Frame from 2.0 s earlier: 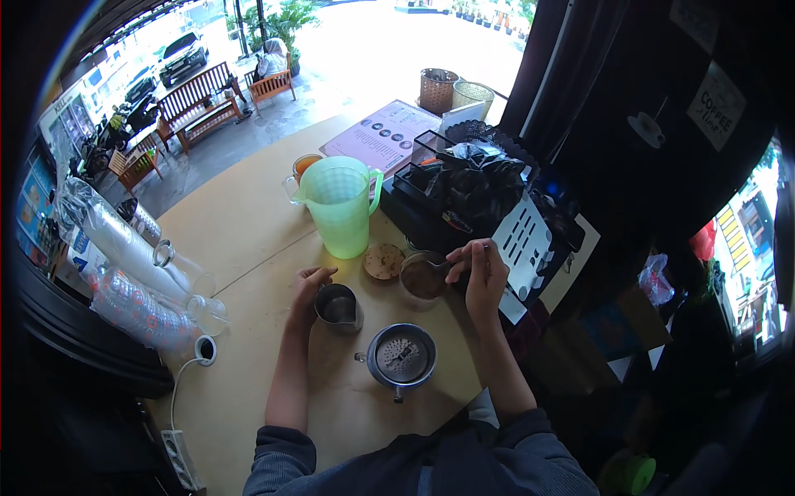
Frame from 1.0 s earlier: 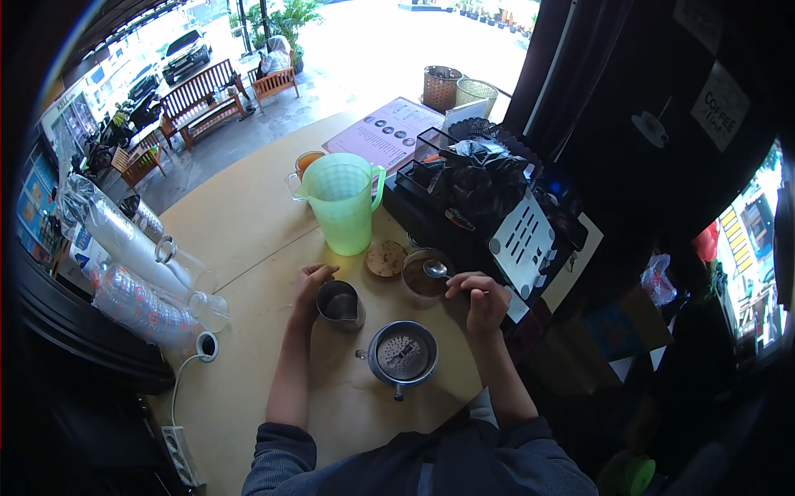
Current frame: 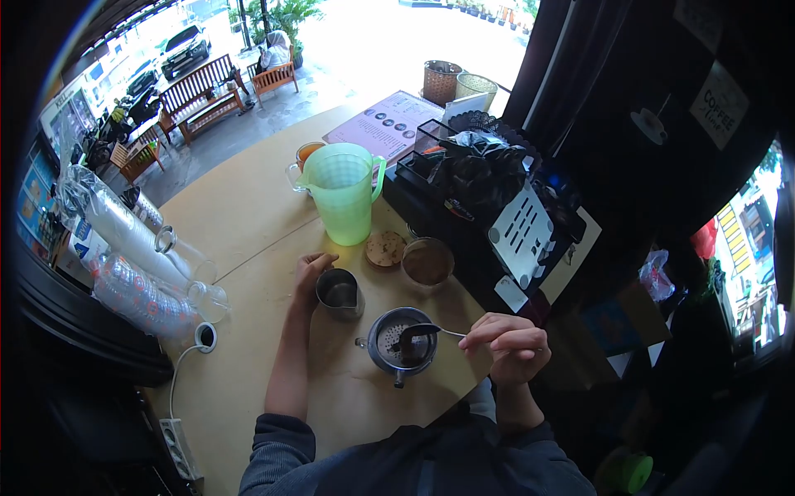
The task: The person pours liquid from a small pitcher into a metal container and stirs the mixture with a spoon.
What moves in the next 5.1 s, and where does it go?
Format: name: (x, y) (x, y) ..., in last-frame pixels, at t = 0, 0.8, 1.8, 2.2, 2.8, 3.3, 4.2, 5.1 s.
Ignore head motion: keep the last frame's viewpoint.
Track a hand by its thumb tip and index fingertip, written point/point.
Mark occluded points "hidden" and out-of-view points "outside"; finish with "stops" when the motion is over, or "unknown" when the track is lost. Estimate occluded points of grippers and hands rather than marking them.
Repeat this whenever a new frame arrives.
small steel pitcher: (339, 294) (339, 283) (373, 296) (335, 295) (334, 307) (334, 307) (345, 289) (378, 288)
metal spoon: (443, 331) (444, 335) (449, 336) (445, 341) (435, 353) (435, 361) (441, 347) (438, 344)
left hand: (334, 254)/(327, 268) (320, 225)/(304, 253) (361, 228)/(337, 270) (316, 240)/(297, 272) (323, 270)/(311, 284) (324, 273)/(316, 289) (327, 233)/(305, 261) (364, 226)/(339, 262)
right hand: (532, 358)/(495, 340) (526, 347)/(489, 338) (532, 335)/(496, 327) (509, 390)/(474, 363) (495, 380)/(461, 363) (507, 395)/(465, 373) (513, 377)/(473, 354) (492, 395)/(460, 358)

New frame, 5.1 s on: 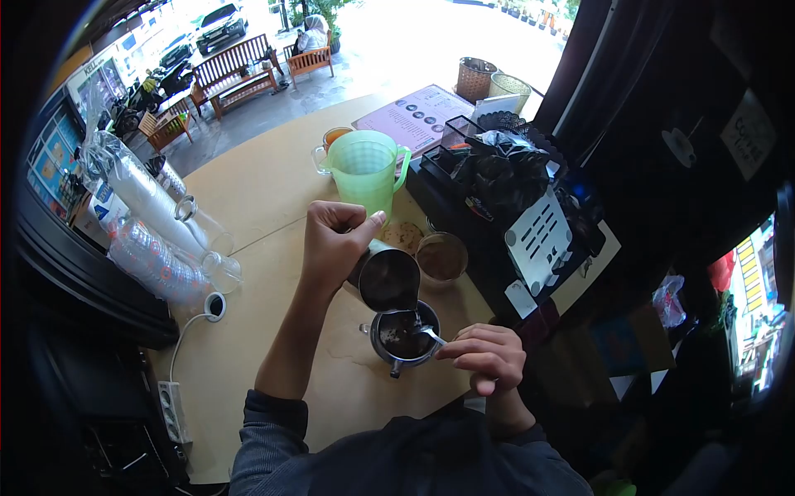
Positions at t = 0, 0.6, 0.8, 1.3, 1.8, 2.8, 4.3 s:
metal spoon: (437, 339) (425, 328) (428, 326) (430, 326) (423, 323) (420, 328) (430, 329)
right hand: (482, 398)/(457, 356) (482, 381)/(447, 348) (493, 368)/(455, 339) (505, 352)/(457, 337) (495, 352)/(448, 338) (470, 380)/(442, 346) (515, 329)/(457, 337)

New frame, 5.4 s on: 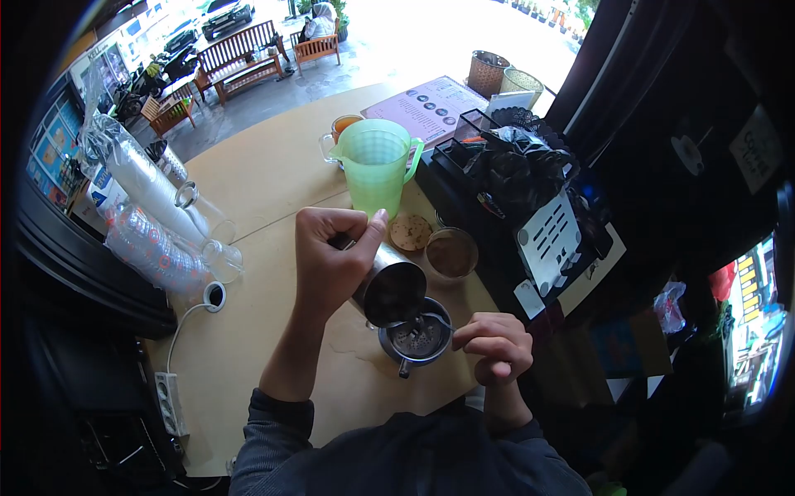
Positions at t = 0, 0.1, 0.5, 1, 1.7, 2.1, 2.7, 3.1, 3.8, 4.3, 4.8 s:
small steel pitcher: (390, 289) (383, 290) (390, 293) (391, 294) (392, 295) (372, 282) (356, 288) stops
metal spoon: (447, 329) (433, 323) (439, 334) (434, 340) (434, 335) (444, 334) (436, 329) (432, 350) (425, 345) (437, 343) (438, 351)
right hand: (503, 377)/(467, 343) (488, 380)/(456, 343) (511, 379)/(462, 350) (501, 394)/(454, 358) (510, 388)/(457, 356) (524, 369)/(468, 348) (483, 398)/(450, 353) (410, 421)/(428, 389) (393, 424)/(417, 392) (439, 424)/(438, 382) (444, 413)/(441, 376)

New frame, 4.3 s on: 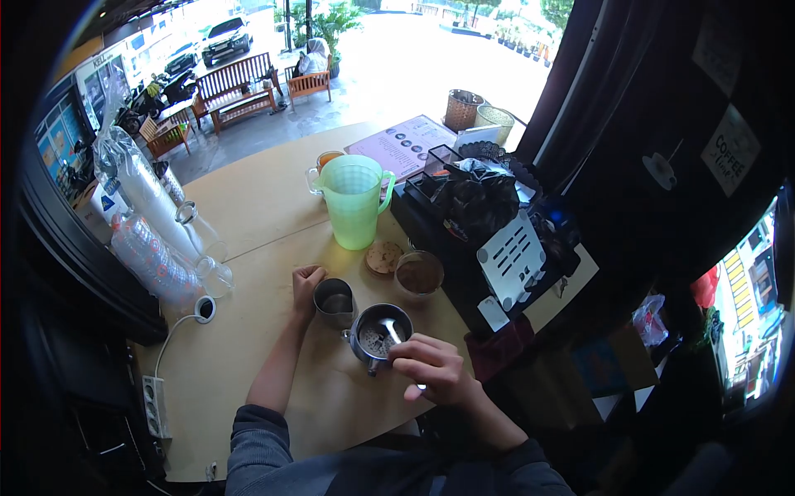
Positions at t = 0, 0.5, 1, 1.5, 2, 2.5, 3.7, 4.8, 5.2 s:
small steel pitcher: (334, 303) (336, 302) (337, 302) (338, 302) (337, 302) (337, 301) (337, 302) (332, 277) (355, 290)
metal spoon: (395, 336) (394, 340) (434, 322) (429, 329) (434, 281) (418, 273) (431, 275) (405, 338) (412, 338)
left hand: (325, 270)/(319, 284) (324, 269)/(323, 283) (324, 269)/(321, 284) (324, 269)/(322, 284) (325, 269)/(321, 284) (325, 269)/(321, 284) (325, 269)/(321, 284) (320, 225)/(299, 250) (352, 229)/(325, 259)
right hand: (397, 409)/(397, 373) (398, 394)/(399, 366) (524, 355)/(478, 343) (490, 364)/(458, 342) (471, 286)/(453, 288) (431, 269)/(428, 279) (495, 275)/(465, 280) (437, 372)/(431, 358) (456, 366)/(440, 356)

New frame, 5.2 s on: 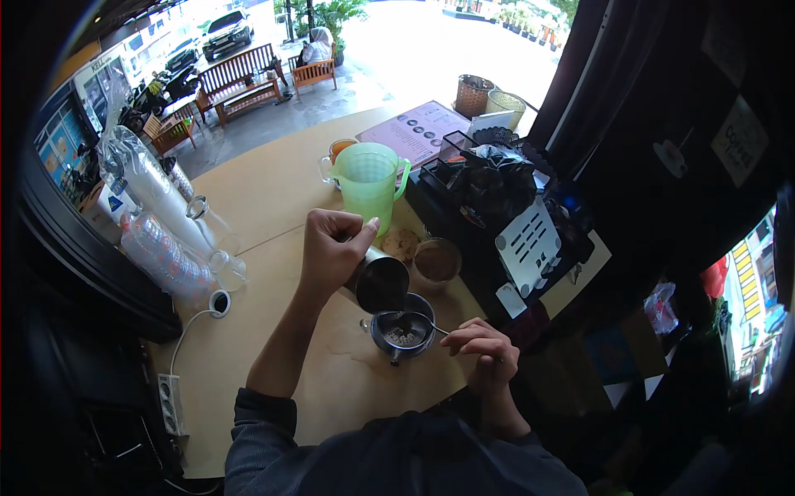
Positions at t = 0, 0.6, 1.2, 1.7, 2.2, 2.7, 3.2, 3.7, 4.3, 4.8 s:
small steel pitcher: (378, 280) (383, 278) (385, 282) (382, 284) (387, 283) (391, 283) (387, 278) (385, 281) (388, 283) (356, 281)
metal spoon: (437, 329) (437, 328) (432, 322) (426, 319) (428, 318) (428, 323) (425, 322) (421, 324) (432, 320) (425, 325)
left hand: (373, 219)/(346, 250) (377, 218)/(351, 250) (380, 221)/(350, 251) (375, 221)/(346, 255) (382, 220)/(357, 258) (387, 219)/(360, 256) (377, 217)/(350, 251) (380, 217)/(353, 252) (383, 221)/(357, 256) (353, 240)/(338, 255)
right hand: (481, 356)/(465, 345) (485, 351)/(466, 342) (455, 356)/(448, 340) (445, 353)/(441, 340) (464, 348)/(446, 335) (465, 352)/(446, 338) (470, 349)/(448, 337) (461, 346)/(443, 337) (468, 347)/(450, 338) (470, 346)/(446, 339)

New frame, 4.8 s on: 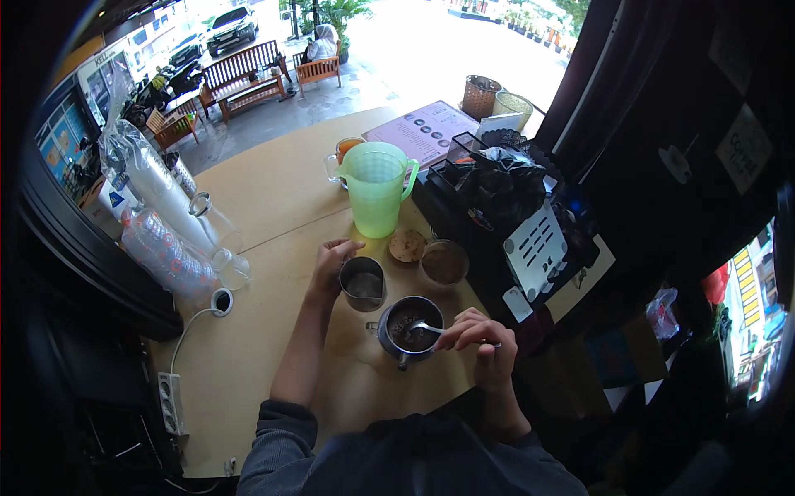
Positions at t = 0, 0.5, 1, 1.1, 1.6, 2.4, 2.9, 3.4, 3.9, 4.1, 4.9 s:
small steel pitcher: (363, 283) (366, 291) (369, 291) (369, 290) (358, 274) (404, 285) (400, 287) (364, 279) (359, 287) stops
metal spoon: (436, 330) (430, 325) (429, 322) (433, 326) (429, 317) (436, 324) (437, 326) (432, 314) (437, 319) (433, 320) (453, 323)
left hand: (360, 241)/(345, 256) (366, 254)/(354, 265) (364, 257)/(352, 271) (363, 258)/(352, 271) (343, 228)/(324, 251) (406, 225)/(378, 260) (394, 226)/(368, 262) (342, 231)/(328, 261) (351, 250)/(340, 264) (355, 254)/(345, 267) (347, 248)/(338, 265)
right hand: (482, 353)/(456, 344) (484, 340)/(453, 337) (441, 371)/(441, 347) (453, 371)/(447, 350) (451, 359)/(445, 342) (477, 349)/(457, 338) (486, 348)/(457, 335) (490, 332)/(460, 329) (490, 341)/(461, 337) (477, 351)/(455, 340) (523, 350)/(486, 339)

